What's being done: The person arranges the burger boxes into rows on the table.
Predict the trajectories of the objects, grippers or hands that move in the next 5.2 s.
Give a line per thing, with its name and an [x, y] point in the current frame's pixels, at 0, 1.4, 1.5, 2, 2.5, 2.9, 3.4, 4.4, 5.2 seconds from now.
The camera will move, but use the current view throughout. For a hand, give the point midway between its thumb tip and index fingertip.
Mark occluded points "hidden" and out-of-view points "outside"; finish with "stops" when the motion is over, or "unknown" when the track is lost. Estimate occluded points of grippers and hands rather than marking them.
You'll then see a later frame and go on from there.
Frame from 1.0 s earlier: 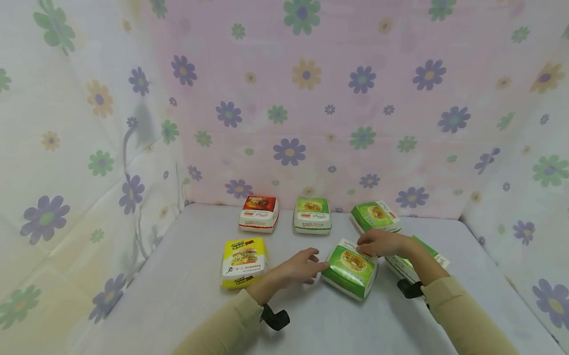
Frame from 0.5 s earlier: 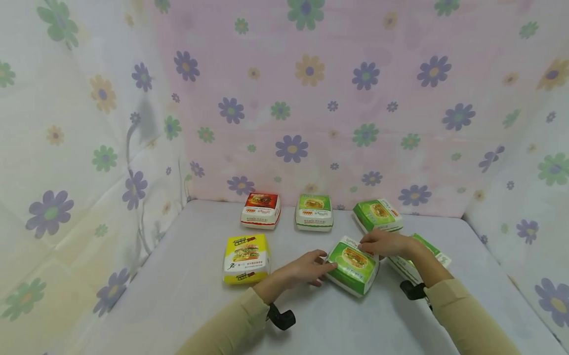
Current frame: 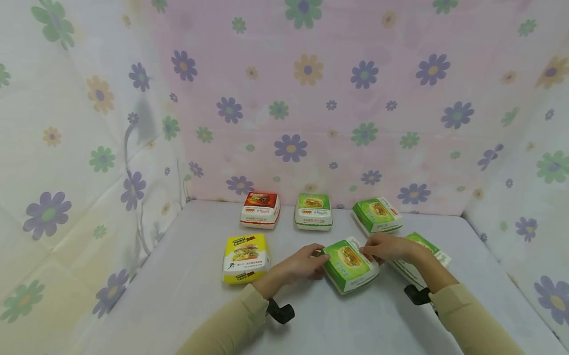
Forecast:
right hand: [359, 256] [345, 240] [345, 241] [349, 244] [352, 249] [351, 245] [349, 247] [348, 250] [349, 260]

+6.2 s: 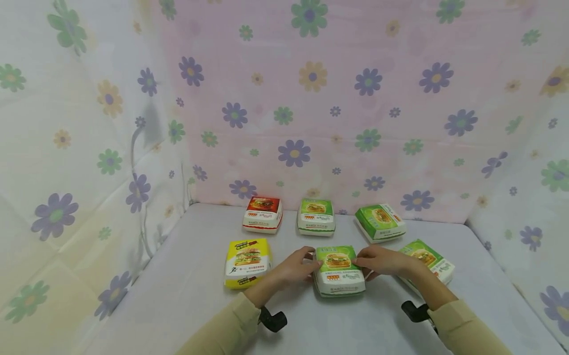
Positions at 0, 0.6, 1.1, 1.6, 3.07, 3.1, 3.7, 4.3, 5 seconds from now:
green and white burger box: [339, 270] [339, 271] [335, 269] [326, 265] [316, 264] stops
left hand: [314, 257] [314, 261] [313, 261] [303, 256] [291, 252] [291, 252] [294, 250] [317, 237] [338, 225]
right hand: [347, 264] [348, 264] [346, 265] [335, 261] [327, 262] [328, 262] [348, 251] [370, 243] [387, 224]

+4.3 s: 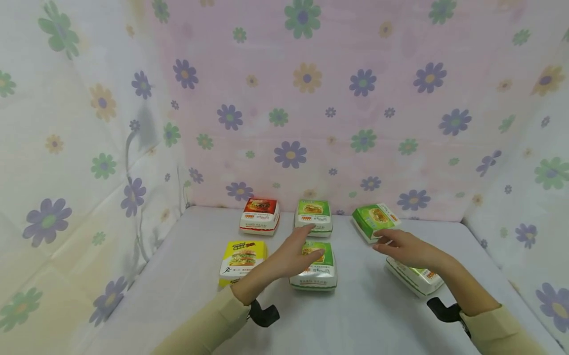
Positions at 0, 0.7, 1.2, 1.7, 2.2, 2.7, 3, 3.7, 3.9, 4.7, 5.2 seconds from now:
left hand: [314, 238] [334, 225] [351, 217] [356, 218] [357, 225] [350, 222] [349, 221] [349, 224] [347, 223] [353, 229] [353, 227]
right hand: [366, 243] [383, 224] [386, 210] [385, 212] [384, 221] [382, 228] [388, 219] [380, 221] [383, 224] [383, 221] [383, 226]

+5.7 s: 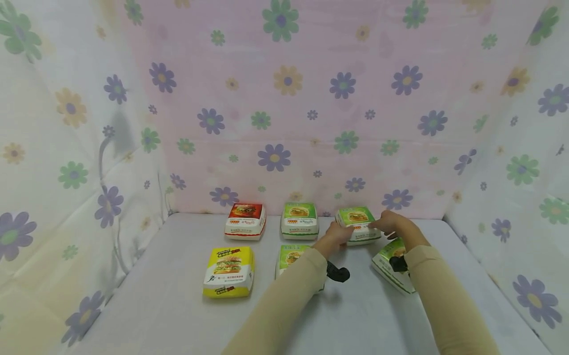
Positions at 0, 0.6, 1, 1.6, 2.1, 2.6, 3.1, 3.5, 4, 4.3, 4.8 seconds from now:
left hand: [342, 226] [338, 223] [334, 221] [335, 219] [337, 213] [353, 233] [369, 259] [374, 261] [377, 262] [373, 257] [374, 258]
right hand: [369, 224] [364, 226] [361, 223] [365, 221] [374, 219] [397, 233] [412, 249] [414, 254] [413, 258] [414, 266] [417, 262]

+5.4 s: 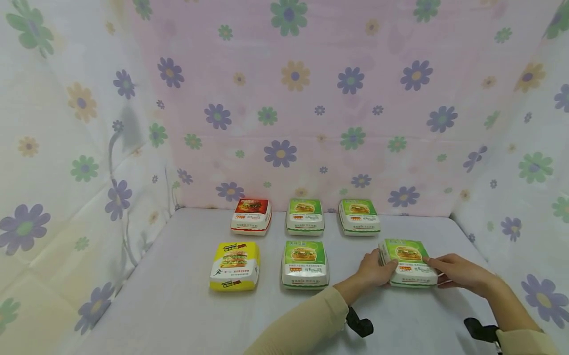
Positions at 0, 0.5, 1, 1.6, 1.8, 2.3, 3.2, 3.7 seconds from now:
green and white burger box: [408, 262] [405, 261] [394, 262] [383, 268] [380, 267] [377, 266] stops
left hand: [384, 257] [382, 255] [370, 256] [358, 262] [355, 261] [352, 259] [352, 267] [347, 291]
right hand: [420, 265] [417, 265] [404, 265] [391, 269] [389, 269] [387, 268] [393, 268] [405, 254]

